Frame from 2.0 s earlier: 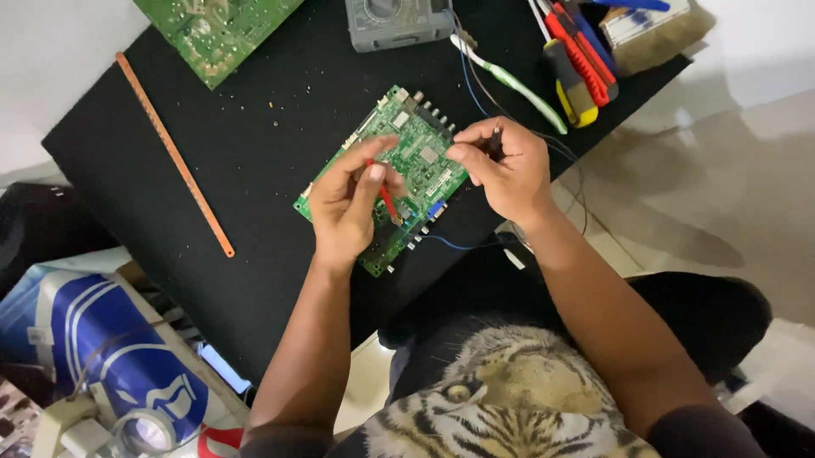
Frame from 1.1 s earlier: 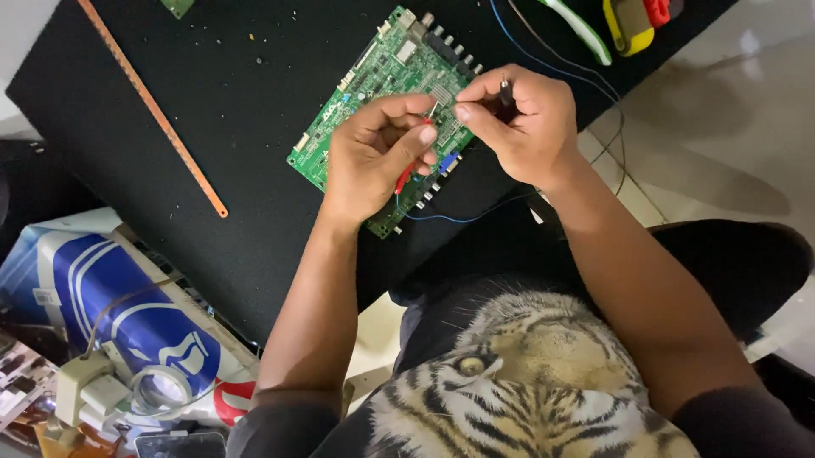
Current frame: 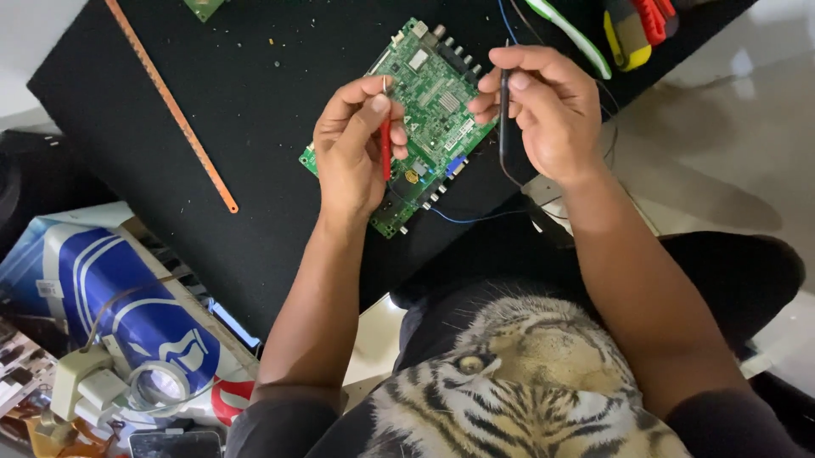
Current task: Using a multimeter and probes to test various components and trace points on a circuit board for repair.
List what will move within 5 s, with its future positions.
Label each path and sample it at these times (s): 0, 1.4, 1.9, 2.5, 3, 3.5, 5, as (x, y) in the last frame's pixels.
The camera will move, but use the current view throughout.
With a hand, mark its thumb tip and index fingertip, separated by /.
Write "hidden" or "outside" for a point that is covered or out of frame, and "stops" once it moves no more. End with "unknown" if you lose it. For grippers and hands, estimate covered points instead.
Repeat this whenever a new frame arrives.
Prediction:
red multimeter probe: (386, 137) (365, 136) (363, 141) (363, 143) (362, 137) (361, 141) (366, 146)
black multimeter probe: (504, 108) (488, 134) (483, 139) (483, 138) (486, 135) (491, 139) (489, 146)
left hand: (376, 102)/(383, 80) (349, 94)/(359, 75) (348, 101)/(354, 81) (349, 97)/(356, 77) (348, 98)/(354, 78) (348, 99)/(354, 79) (353, 102)/(359, 82)
right hand: (515, 81)/(499, 59) (464, 138)/(463, 123) (456, 137)/(452, 126) (455, 138)/(456, 128) (457, 135)/(456, 126) (464, 139)/(464, 132) (458, 143)/(455, 134)

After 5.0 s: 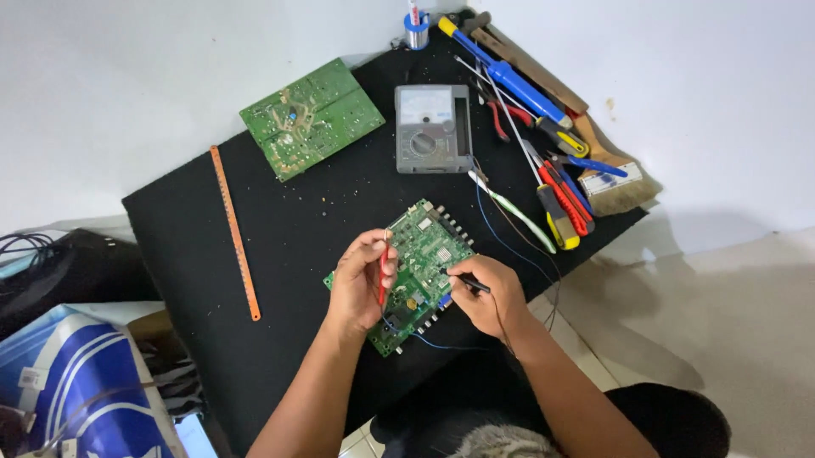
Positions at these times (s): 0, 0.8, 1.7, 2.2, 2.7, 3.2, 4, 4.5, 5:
red multimeter probe: (383, 274) (384, 268) (426, 306) (409, 294) (409, 302) (408, 311) (402, 298) (397, 300) (396, 304)
black multimeter probe: (471, 282) (473, 281) (484, 290) (502, 276) (489, 297) (490, 288) (458, 343) stops
red utility knife: (562, 195) (562, 195) (562, 195) (562, 195) (562, 195) (562, 195) (556, 184) (566, 195) (618, 217)
left hand: (380, 244)/(386, 233) (380, 240)/(386, 229) (443, 287)/(450, 275) (423, 268)/(422, 235) (456, 299)/(457, 275) (437, 276)/(434, 272) (415, 252)/(417, 249) stops
right hand: (449, 278)/(448, 272) (455, 279)/(453, 270) (452, 293)/(453, 286) (475, 269)/(472, 266) (457, 289)/(457, 280) (465, 278)/(469, 258) (572, 215)/(586, 203) (577, 221)/(586, 204) (619, 241)/(612, 213)

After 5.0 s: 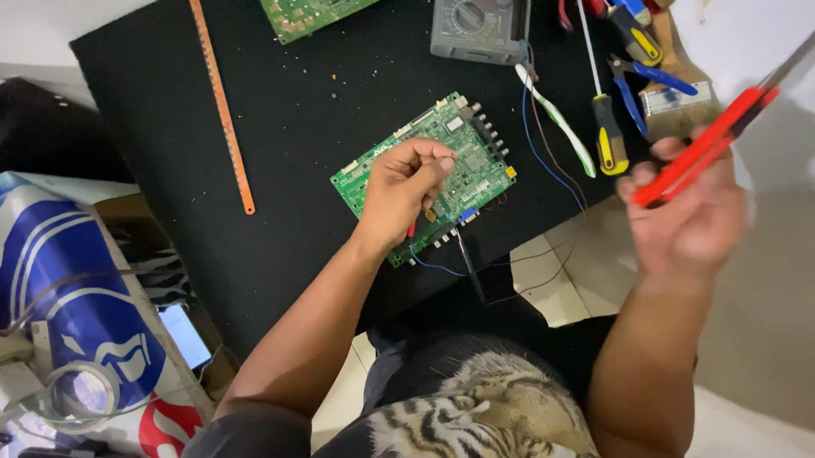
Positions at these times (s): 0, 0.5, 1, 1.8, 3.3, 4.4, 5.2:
red utility knife: (707, 145) (515, 152) (487, 197) (519, 210) (530, 207) (526, 209) (520, 209)
left hand: (444, 163)/(448, 160) (452, 172)/(453, 167) (458, 172)/(458, 167) (452, 170)/(455, 166) (450, 173)/(452, 168) stops
right hand: (698, 176)/(700, 139) (468, 168)/(491, 169) (458, 179)/(470, 183) (487, 216)/(494, 183) (496, 217)/(496, 185) (494, 216)/(493, 188) (493, 216)/(491, 191)

